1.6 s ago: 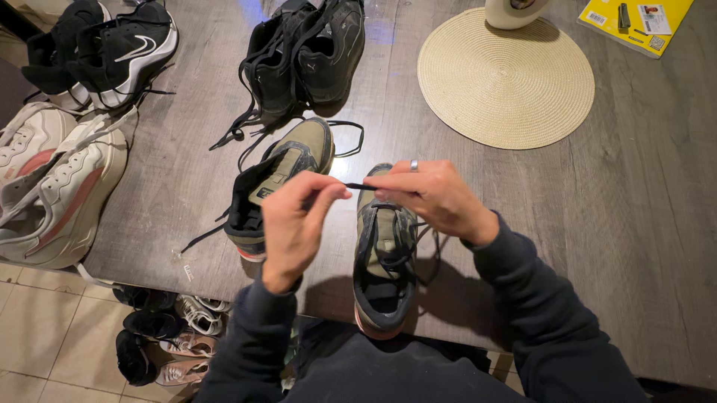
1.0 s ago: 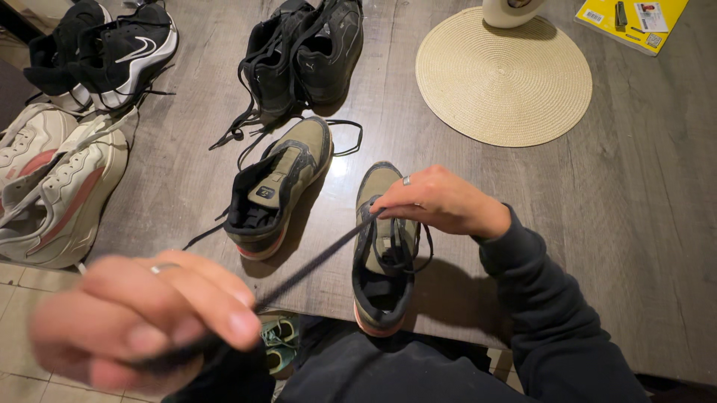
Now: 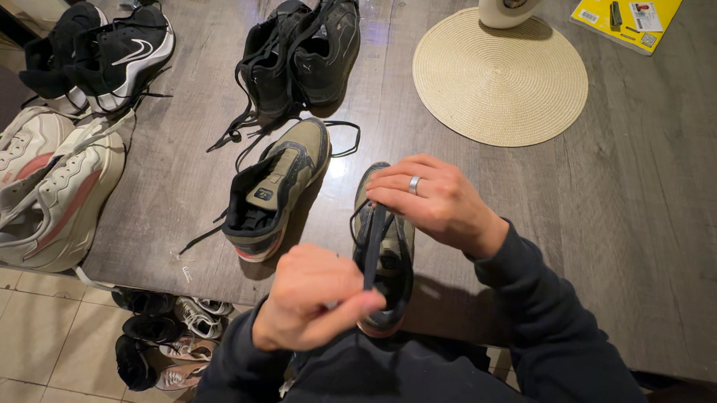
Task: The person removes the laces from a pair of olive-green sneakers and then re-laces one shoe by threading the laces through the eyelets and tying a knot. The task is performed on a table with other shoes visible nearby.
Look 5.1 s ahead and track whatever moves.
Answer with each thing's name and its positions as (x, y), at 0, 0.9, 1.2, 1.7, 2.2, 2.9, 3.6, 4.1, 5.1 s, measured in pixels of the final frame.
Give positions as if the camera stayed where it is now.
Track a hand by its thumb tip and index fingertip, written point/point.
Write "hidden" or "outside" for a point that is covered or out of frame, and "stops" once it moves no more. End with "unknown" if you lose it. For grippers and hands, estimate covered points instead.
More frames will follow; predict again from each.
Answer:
black shoelace: (373, 246) (386, 241) (385, 238) (379, 242) (387, 245) (375, 219) (376, 215) (401, 242) (408, 280)
left hand: (377, 301)/(351, 306) (368, 228)/(384, 211) (367, 224)/(379, 213) (371, 225)/(378, 215) (381, 228)/(394, 215) (375, 190)/(383, 181) (378, 188)/(385, 182) (402, 230)/(411, 220) (404, 265)/(411, 260)
right hand: (387, 206)/(377, 195) (388, 228)/(383, 215) (384, 231)/(382, 218) (389, 230)/(380, 215) (397, 236)/(378, 226) (409, 183)/(394, 158) (394, 217)/(387, 209) (406, 224)/(391, 214) (383, 222)/(386, 213)

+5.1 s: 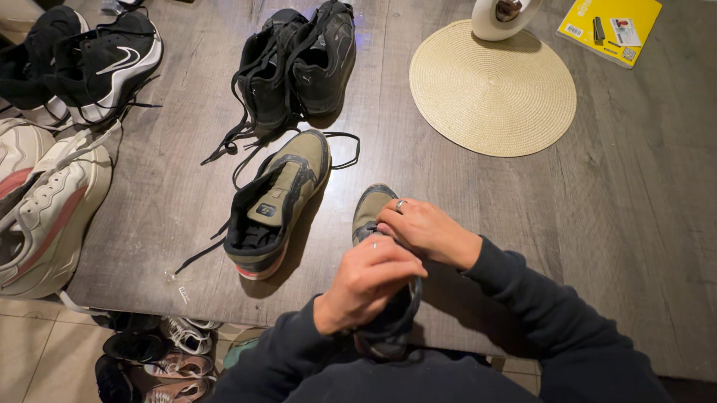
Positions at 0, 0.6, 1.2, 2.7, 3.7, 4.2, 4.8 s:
olive-green sneaker: (384, 274) (384, 244) (386, 266) (403, 272) (403, 272) (407, 254) (399, 254)
black shoelace: (412, 291) (387, 221) (409, 292) (404, 279) (411, 277) (407, 249) (400, 252)
left hand: (409, 277)/(418, 272) (396, 259)/(409, 250) (417, 279)/(428, 272) (399, 317)/(414, 307) (378, 261)/(381, 251) (395, 210)/(388, 206) (396, 215)/(389, 207)
right hand: (383, 231)/(386, 221) (388, 199)/(394, 193) (380, 224)/(381, 218) (413, 277)/(404, 264) (449, 353)/(414, 335) (407, 209)/(404, 199) (394, 214)/(407, 202)

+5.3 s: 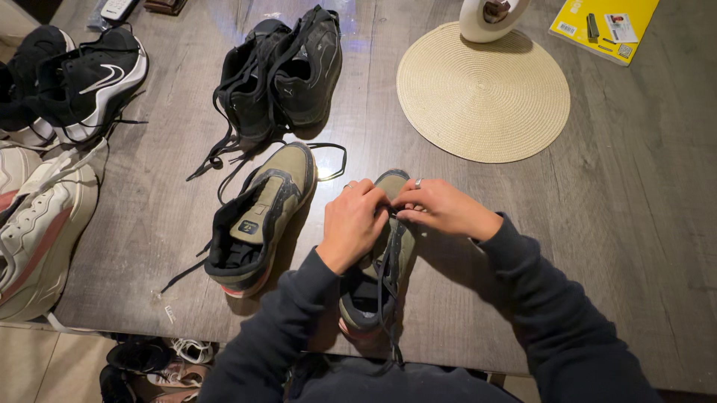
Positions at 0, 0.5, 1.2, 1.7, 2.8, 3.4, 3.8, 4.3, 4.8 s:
left hand: (385, 208)/(383, 203) (391, 209)/(391, 203) (388, 206)/(390, 201) (389, 206)/(389, 201) (394, 222)/(388, 218) (390, 227)/(390, 217) (390, 230)/(388, 220) (394, 221)/(390, 218) (398, 230)/(392, 228)
right hand: (400, 218)/(395, 206) (398, 213)/(408, 198) (405, 219)/(406, 207) (405, 219)/(405, 207) (402, 209)/(402, 198) (405, 215)/(403, 205) (401, 213)/(403, 204) (403, 207)/(405, 198) (407, 217)/(410, 207)

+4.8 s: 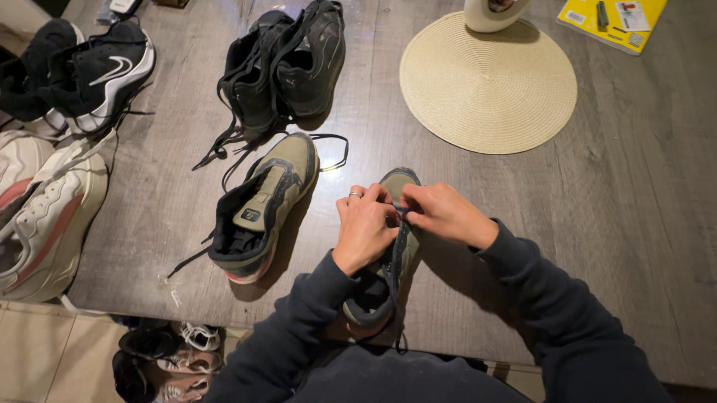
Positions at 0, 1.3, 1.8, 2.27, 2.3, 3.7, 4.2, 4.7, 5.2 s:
olive-green sneaker: (382, 255) (349, 273) (395, 267) (406, 269) (405, 269) (412, 268) (406, 271) (404, 256) (405, 251)
black shoelace: (398, 249) (385, 265) (422, 247) (426, 257) (425, 257) (426, 251) (422, 261) (419, 255) (420, 251)
left hand: (400, 231)/(394, 228) (378, 246)/(377, 239) (414, 235)/(412, 230) (418, 236)/(416, 230) (418, 236)/(416, 230) (413, 229)/(411, 222) (415, 232)/(414, 221) (415, 239)/(410, 232) (414, 231)/(411, 225)
right hand: (409, 218)/(412, 208) (389, 231)/(384, 218) (426, 225)/(429, 216) (428, 220)/(431, 210) (428, 219)/(431, 210) (426, 219)/(427, 206) (422, 222)/(429, 212) stops

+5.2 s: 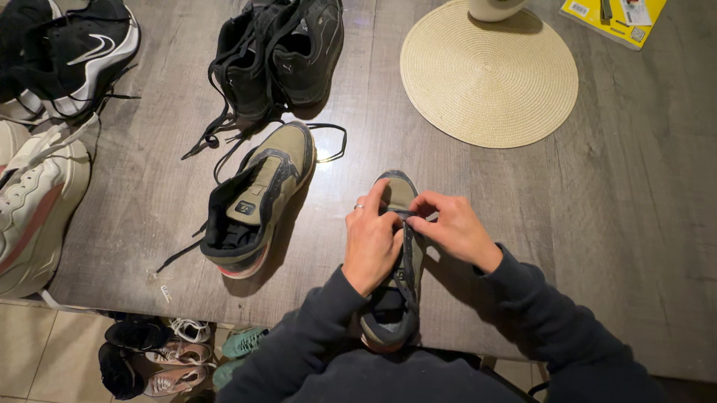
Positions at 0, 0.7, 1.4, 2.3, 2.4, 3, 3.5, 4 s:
olive-green sneaker: (391, 262) (398, 272) (390, 306) (390, 269) (391, 273) (391, 315) stops
black shoelace: (407, 252) (409, 257) (407, 277) (396, 293) (397, 302) (397, 305) (410, 309) (407, 298)
left hand: (401, 232)/(398, 226) (401, 234)/(394, 237) (389, 276)/(395, 264) (394, 367)/(408, 351) (388, 394)/(406, 375) outside/(431, 390) (386, 364)/(398, 340) (397, 282)/(403, 267)
right hand: (412, 221)/(414, 212) (411, 225)/(414, 215) (418, 282)/(400, 247) (426, 264)/(436, 260) (427, 266)/(438, 264) (398, 280)/(383, 261) (421, 294)/(412, 279) (414, 286)/(403, 260)

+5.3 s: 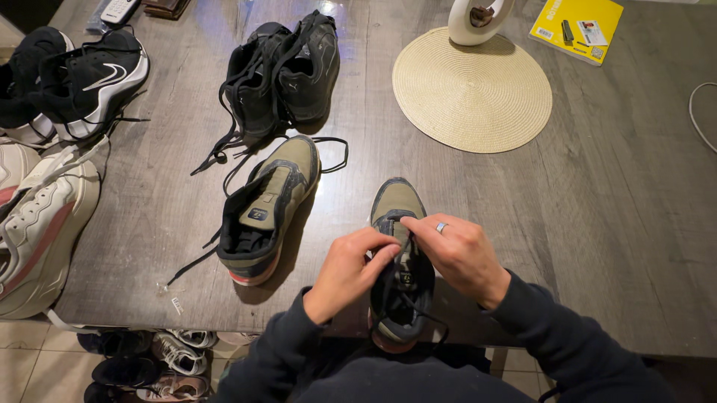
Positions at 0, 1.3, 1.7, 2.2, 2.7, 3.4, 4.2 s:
black shoelace: (401, 269) (395, 283) (388, 292) (382, 272) (370, 281) (352, 228) (384, 251)
left hand: (394, 249)/(396, 239) (380, 280)/(392, 263) (384, 268)/(391, 267) (369, 298)/(373, 306) (322, 355)/(318, 371) (344, 272)/(350, 278) (346, 313)/(345, 332)
right hand: (417, 237)/(407, 220) (404, 259)/(398, 243) (399, 265)/(385, 252) (402, 247)/(394, 236) (406, 226)/(404, 219) (401, 240)/(400, 200) (414, 199)/(419, 195)

